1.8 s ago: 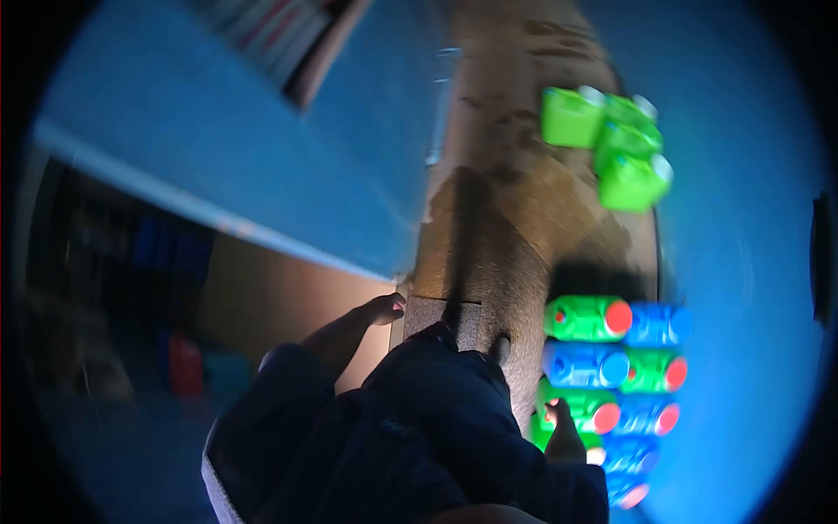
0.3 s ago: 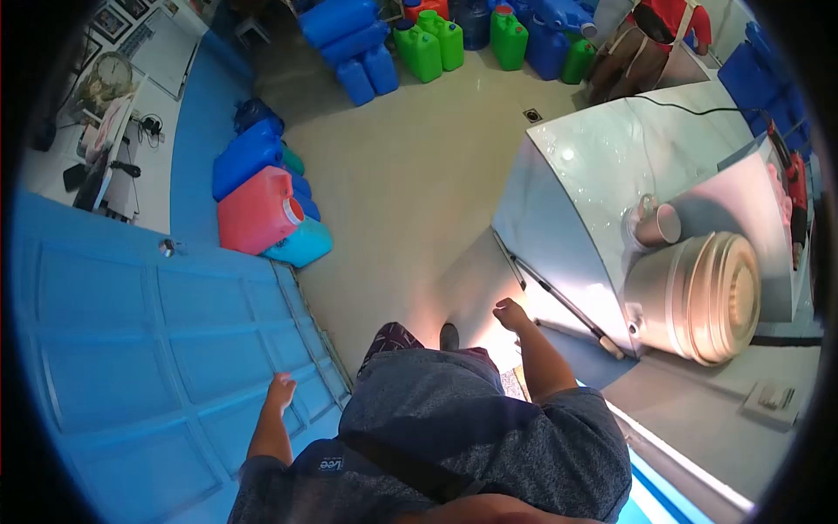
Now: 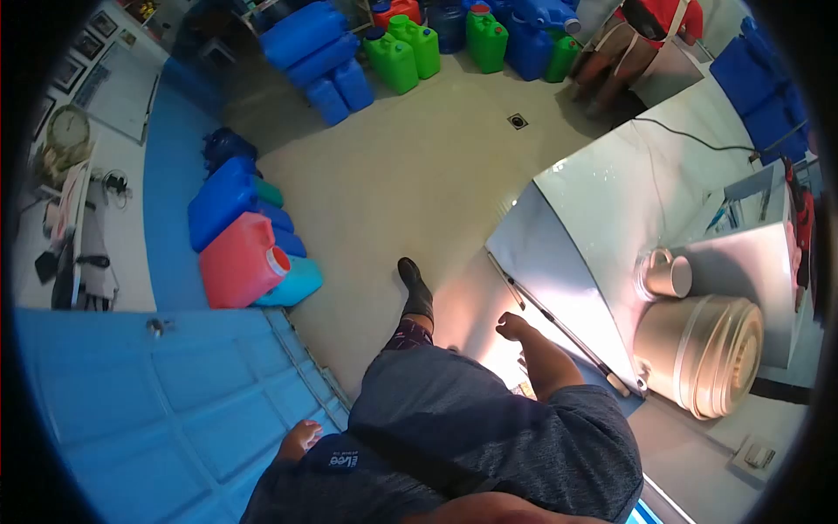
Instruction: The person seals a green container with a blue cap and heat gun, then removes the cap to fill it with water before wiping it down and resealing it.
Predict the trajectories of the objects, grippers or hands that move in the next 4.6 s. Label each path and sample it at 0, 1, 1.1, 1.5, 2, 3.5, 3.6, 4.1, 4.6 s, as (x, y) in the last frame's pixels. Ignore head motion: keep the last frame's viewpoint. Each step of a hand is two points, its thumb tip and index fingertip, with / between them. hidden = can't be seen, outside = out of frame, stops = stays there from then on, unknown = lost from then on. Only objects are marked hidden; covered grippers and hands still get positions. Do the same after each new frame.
green plastic water container: (392, 62) (392, 62) (392, 62) (392, 62) (392, 62) outside outside (686, 42) (733, 98)
large blue screw cap: (375, 34) (375, 34) (375, 34) (375, 34) (375, 34) outside outside (727, 22) (777, 97)
left hand: (320, 421)/(319, 421) (335, 179)/(330, 185) (333, 182)/(327, 188) (360, 110)/(359, 112) (345, 97)/(340, 102) outside outside (684, 8)/(698, 1) (731, 48)/(743, 44)
right hand: (495, 327)/(499, 319) (519, 154)/(524, 155) (522, 152)/(526, 153) (471, 52)/(476, 53) (410, 27)/(413, 29) outside outside (704, 8)/(714, 29) (722, 225)/(720, 231)

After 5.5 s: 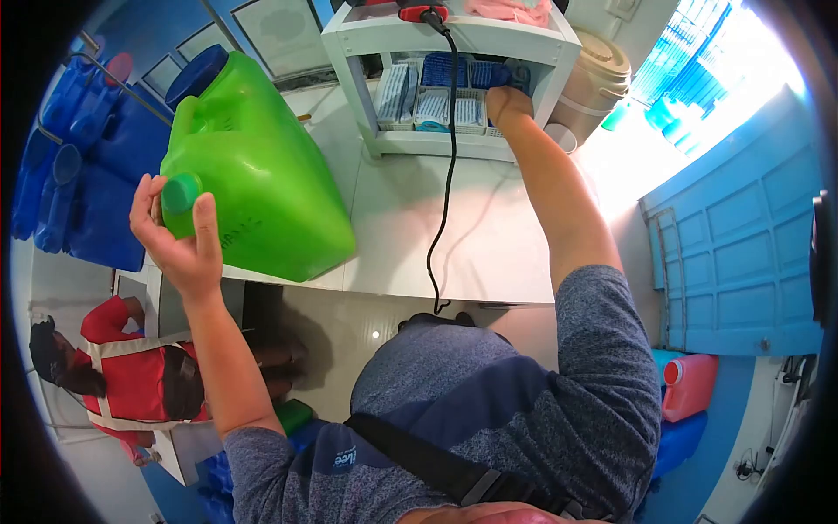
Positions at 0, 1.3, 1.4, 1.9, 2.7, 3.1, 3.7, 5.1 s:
blue shrink seal: hidden (416, 137) (399, 135) (370, 156) (158, 194) (177, 171) stops
red and black heat gun: (422, 14) (422, 14) (422, 14) (422, 14) outside outside (513, 44) (421, 170)
left hand: (194, 195)/(145, 180) (401, 155)/(405, 140) (391, 152)/(388, 132) (352, 169)/(334, 146) (146, 202)/(146, 194) (177, 180)/(163, 161) (190, 183)/(173, 150) (174, 186)/(178, 139)
right hand: (496, 97)/(495, 102) (428, 165)/(429, 141) (419, 161)/(420, 136) (377, 158)/(380, 154) outside outside (491, 100)/(470, 49) (407, 227)/(380, 196)

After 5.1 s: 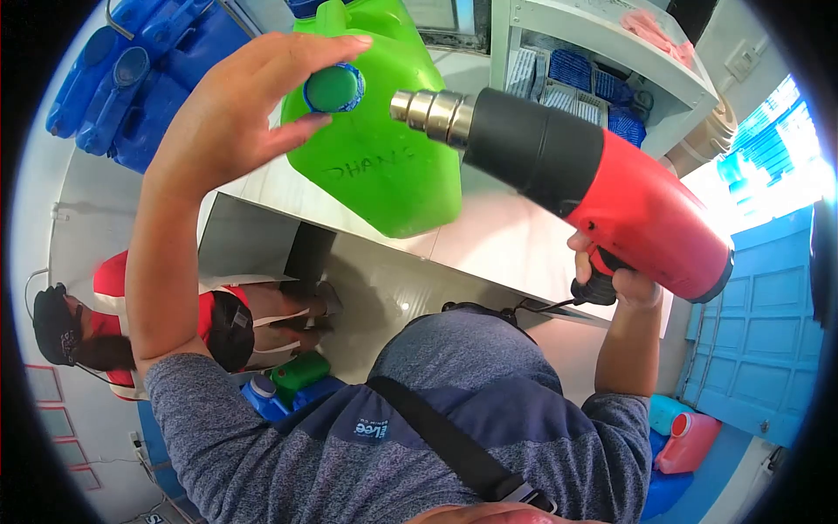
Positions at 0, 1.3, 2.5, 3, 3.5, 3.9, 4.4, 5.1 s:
green plastic water container: (380, 138) (380, 138) (353, 132) (355, 141) stops
large blue screw cap: (305, 5) (305, 5) (280, 83) (275, 89) stops
blue shrink seal: (334, 89) (368, 95) hidden hidden hidden hidden hidden hidden
white printed shrink seal: hidden hidden hidden hidden hidden (543, 192) (537, 205) (506, 213)
red and black heat gun: (609, 196) (724, 82) (699, 79) stops
left hand: (312, 113)/(352, 49) (357, 122)/(346, 74) (293, 22)/outside (371, 246)/(381, 265) (408, 205)/(430, 220) (492, 194)/(512, 214) (543, 207)/(537, 198) (496, 214)/(494, 213)
right hand: (627, 270)/(587, 218) (704, 76)/(680, 70) (576, 158)/(574, 145) (573, 106)/(581, 103) (575, 95)/(586, 92) (551, 199)/(554, 174) (564, 202)/(564, 200) (521, 219)/(521, 215)

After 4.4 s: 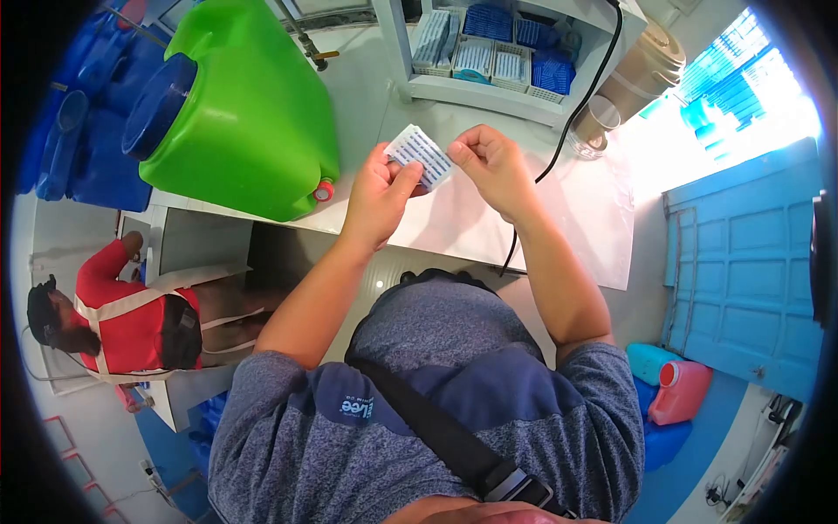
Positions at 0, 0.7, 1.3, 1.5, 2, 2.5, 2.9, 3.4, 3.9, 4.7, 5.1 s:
green plastic water container: (242, 118) (242, 118) (242, 118) (242, 118) (242, 118) (242, 118) (242, 118) (242, 118) (242, 118) (229, 108) (218, 133)
large blue screw cap: (158, 106) (158, 106) (158, 106) (158, 106) (158, 106) (158, 106) (158, 106) (158, 106) (158, 106) (188, 113) (371, 100)
white printed shrink seal: (419, 157) (388, 172) (316, 204) (319, 198) (322, 199) (323, 195) (323, 192) (323, 193) (314, 190) (322, 160) hidden
red and black heat gun: outside outside outside outside (598, 53) (546, 125) (462, 181) (452, 180) (531, 128) outside outside
left hand: (420, 158)/(418, 150) (374, 175)/(374, 175) (310, 210)/(310, 214) (317, 202)/(315, 206) (336, 204)/(305, 204) (342, 205)/(307, 203) (340, 207)/(309, 201) (337, 213)/(312, 202) (339, 221)/(338, 209) (149, 47)/(168, 40) (325, 139)/(288, 108)
right hand: (448, 148)/(454, 147) (399, 174)/(407, 171) outside outside (559, 121)/(545, 79) (534, 183)/(527, 158) (461, 221)/(463, 211) (445, 218)/(442, 206) (507, 175)/(476, 143) outside (438, 64)/(424, 118)

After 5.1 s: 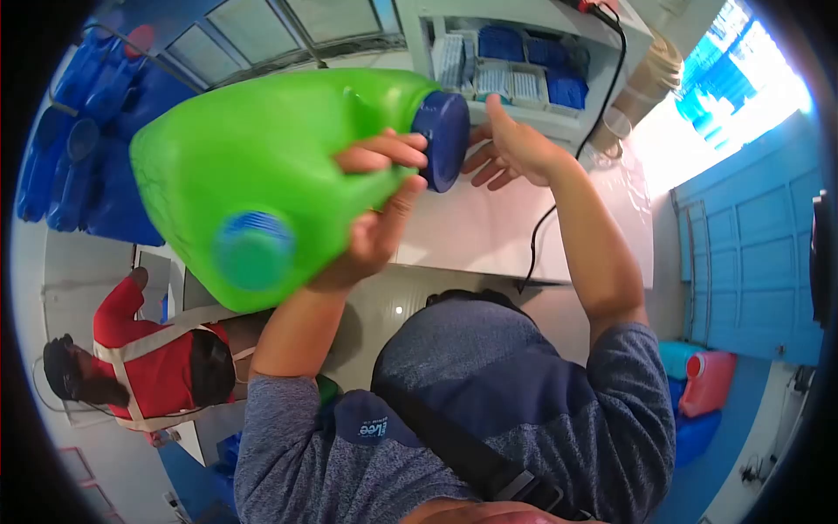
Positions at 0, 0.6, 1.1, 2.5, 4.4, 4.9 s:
green plastic water container: (268, 170) (275, 182) (244, 107) (255, 112) hidden hidden
large blue screw cap: (443, 140) (454, 167) (477, 190) (486, 185) stops
blue shrink seal: (254, 242) (383, 244) hidden (201, 23) hidden hidden
left hand: (410, 181)/(382, 151) (424, 205)/(422, 189) (208, 47)/(218, 48) (273, 172)/(247, 151) unknown
right hand: (485, 98)/(466, 148) (442, 181)/(473, 144) (461, 221)/(496, 158) (316, 58)/(312, 67) unknown

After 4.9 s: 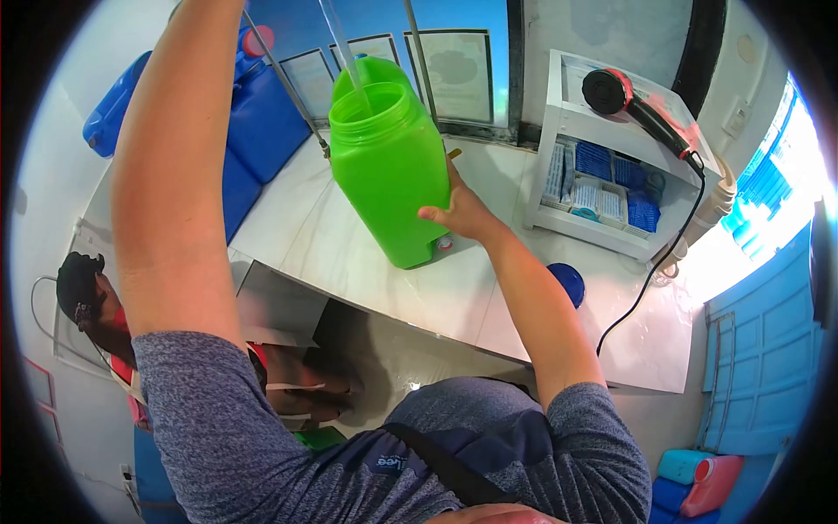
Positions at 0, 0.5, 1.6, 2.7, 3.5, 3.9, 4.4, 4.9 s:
green plastic water container: hidden hidden (395, 166) (486, 133) (386, 168) (385, 176) (401, 161) (390, 143)
white printed shrink seal: hidden hidden (456, 238) (543, 225) (440, 238) (448, 251) hidden hidden
pink cloth: (673, 121) (673, 121) (664, 112) (587, 185) (540, 241) (553, 252) (471, 233) (456, 202)

